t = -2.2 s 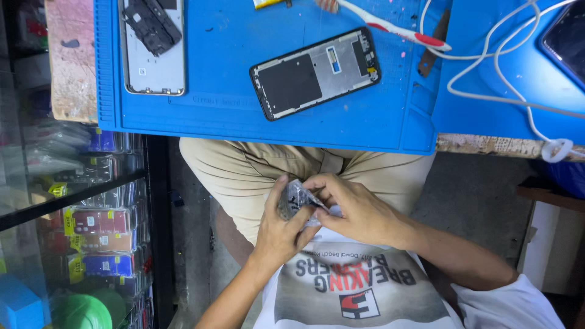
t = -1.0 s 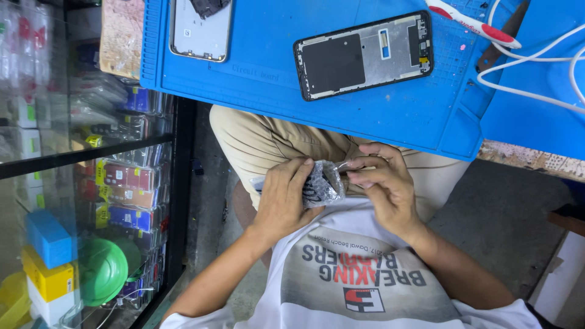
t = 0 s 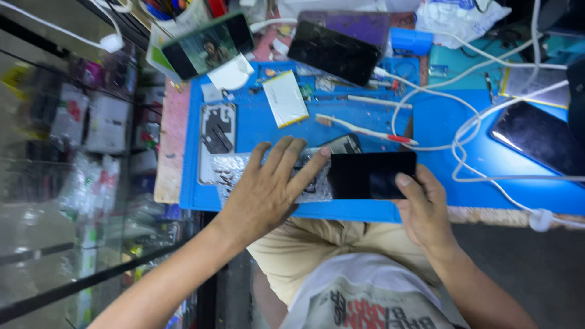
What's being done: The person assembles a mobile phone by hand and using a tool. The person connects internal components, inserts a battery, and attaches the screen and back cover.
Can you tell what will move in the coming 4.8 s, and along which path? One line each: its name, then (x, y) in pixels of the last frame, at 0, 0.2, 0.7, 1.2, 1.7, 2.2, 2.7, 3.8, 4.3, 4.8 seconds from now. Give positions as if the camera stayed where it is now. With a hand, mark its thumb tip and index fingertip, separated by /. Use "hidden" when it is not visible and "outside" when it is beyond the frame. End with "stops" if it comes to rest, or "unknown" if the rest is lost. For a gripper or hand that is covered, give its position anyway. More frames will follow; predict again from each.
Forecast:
bubble wrap sleeve: (261, 176) (257, 156) (257, 117) (274, 125) (305, 149) (298, 202) stops
phone screen with orange flex cable: (370, 175) (387, 165) (338, 158) (263, 115) (271, 136) (233, 157) (310, 161) (225, 175) (235, 193) (252, 193)
phone midframe with circuit boards: (336, 146) (336, 146) (336, 146) (342, 173) (458, 151) (404, 150) (384, 153) (396, 161) (398, 159) (377, 177)
left hand: (295, 199)/(322, 147) (290, 170)/(317, 124) (303, 162)/(330, 130) (248, 134)/(249, 123) (263, 161)/(270, 157) (241, 175)/(259, 158) (303, 203)/(298, 149) (283, 190)/(256, 161) (275, 191)/(273, 183) (294, 194)/(287, 180)
right hand: (403, 182)/(397, 173) (424, 170)/(416, 154) (385, 168)/(369, 142) (337, 193)/(320, 148) (430, 177)/(428, 144) (366, 170)/(351, 140) (414, 147)/(361, 127) (415, 173)/(365, 137) (413, 180)/(370, 137) (373, 205)/(353, 145)

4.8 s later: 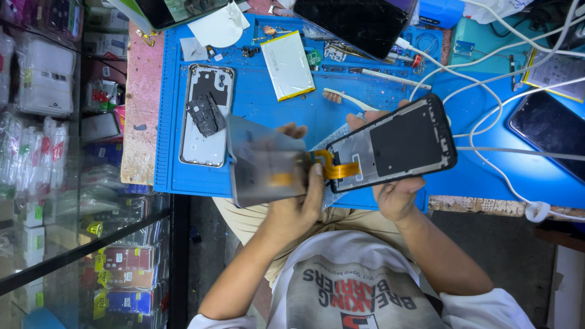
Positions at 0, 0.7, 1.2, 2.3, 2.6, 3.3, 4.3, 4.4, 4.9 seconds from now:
phone screen with orange flex cable: (268, 163) (286, 162) (298, 162) (299, 167) (300, 166) (317, 168) (312, 166) (313, 167) (307, 173)
phone midframe with circuit boards: (388, 144) (401, 118) hidden (406, 152) (379, 163) (402, 160) (438, 153) (437, 154) (441, 151)
right hand: (419, 185)/(392, 111) (403, 135)/(412, 82) unknown

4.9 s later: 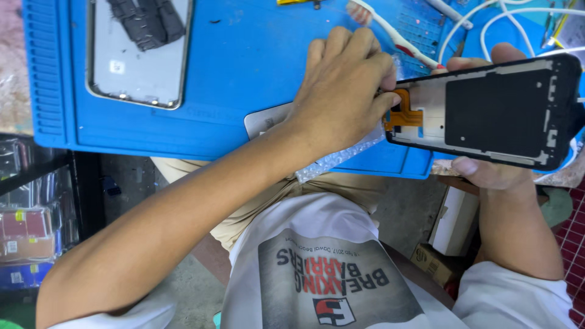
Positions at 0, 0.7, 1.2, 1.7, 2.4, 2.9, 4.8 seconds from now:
phone screen with orange flex cable: (288, 126) (291, 118) (319, 126) (318, 127) (305, 129) (289, 132) hidden
phone midframe with circuit boards: (483, 111) (490, 101) (491, 89) (499, 83) (498, 87) (475, 107) (413, 104)
left hand: (396, 104)/(385, 89) (379, 110)/(381, 94) stops
right hand: (451, 159)/(502, 59) (466, 145)/(514, 52) (475, 135)/(518, 39) (490, 124)/(527, 40) (480, 133)/(517, 34) (456, 150)/(497, 64) (407, 126)/(410, 123)

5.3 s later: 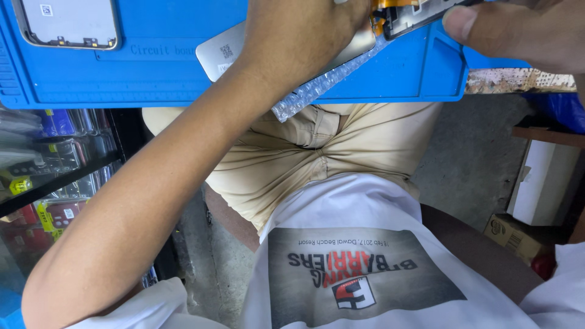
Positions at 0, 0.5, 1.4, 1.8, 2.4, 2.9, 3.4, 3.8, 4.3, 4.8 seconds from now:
phone screen with orange flex cable: hidden (286, 45) (297, 29) (319, 31) (315, 34) (311, 33) (311, 32) (310, 32) (308, 31) (312, 37)
phone midframe with circuit boards: (420, 13) outside outside outside outside outside outside outside outside outside
right hand: (464, 35)/(468, 28) (449, 23)/(449, 3) (461, 11)/outside (465, 18)/outside (436, 28)/outside (427, 31)/outside (441, 9)/outside (453, 6)/outside outside outside

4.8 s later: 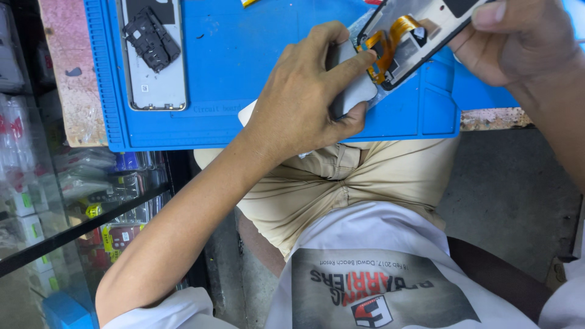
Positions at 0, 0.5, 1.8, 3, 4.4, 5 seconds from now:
phone screen with orange flex cable: (320, 96) (322, 94) (316, 106) (304, 107) (311, 109) (315, 111)
phone midframe with circuit boards: (425, 23) (433, 19) outside outside stops
right hand: (478, 16)/(457, 12) (507, 1)/outside outside outside outside outside

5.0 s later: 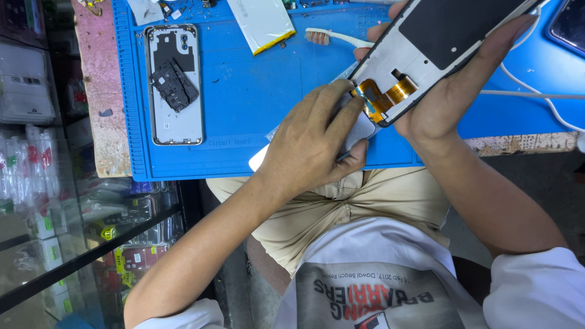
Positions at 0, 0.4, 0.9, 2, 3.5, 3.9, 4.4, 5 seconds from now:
phone screen with orange flex cable: (315, 144) (310, 141) (318, 134) (289, 152) (385, 28) (352, 16) (348, 70) (343, 76)
phone midframe with circuit boards: (434, 44) (422, 45) (428, 46) (303, 146) (389, 36) (357, 4) (349, 70) (345, 81)
left hand: (361, 142)/(359, 95) (356, 142)/(352, 100) (351, 149)/(336, 94) (292, 174)/(252, 110) (343, 92)/(357, 42) (293, 85)/(294, 62) (270, 106)/(287, 91) (302, 106)/(294, 79)
right hand: (528, 45)/(410, 34) (489, 61)/(392, 35) (496, 60)/(407, 29) (314, 189)/(290, 102) outside (383, 28)/outside (407, 69)/(403, 40) (394, 75)/(394, 61)

